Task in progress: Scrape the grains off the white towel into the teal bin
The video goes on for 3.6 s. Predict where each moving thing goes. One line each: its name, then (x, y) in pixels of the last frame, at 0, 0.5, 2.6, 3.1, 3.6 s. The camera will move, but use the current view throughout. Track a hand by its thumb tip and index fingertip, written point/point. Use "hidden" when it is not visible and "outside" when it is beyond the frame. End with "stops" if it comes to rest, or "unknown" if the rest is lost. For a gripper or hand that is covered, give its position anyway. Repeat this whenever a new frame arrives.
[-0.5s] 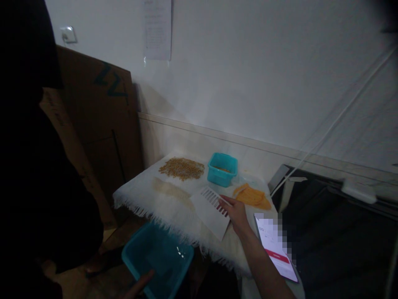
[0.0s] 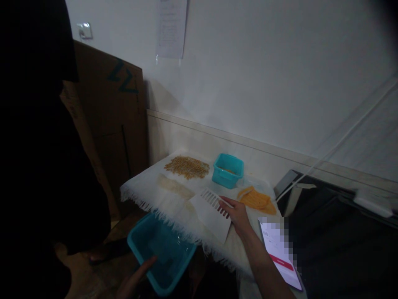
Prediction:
mostly empty teal bin: hidden (160, 251) hidden (151, 248) (151, 244)
white slotted plastic scraper: (211, 212) (202, 217) (216, 203) (210, 208) (211, 211)
right hand: (218, 200)/(218, 198) (207, 202)/(207, 199) (225, 190)/(226, 189) (215, 196)/(216, 194) (217, 200)/(219, 197)

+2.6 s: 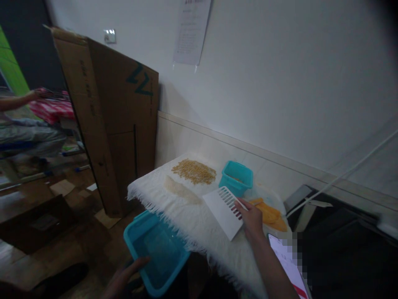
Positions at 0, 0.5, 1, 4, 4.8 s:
white slotted plastic scraper: (224, 212) (217, 217) (218, 219) (215, 213) (191, 227)
right hand: (234, 199)/(235, 198) (224, 205)/(224, 202) (225, 209)/(226, 206) (222, 200)/(222, 198) (201, 207)/(202, 204)

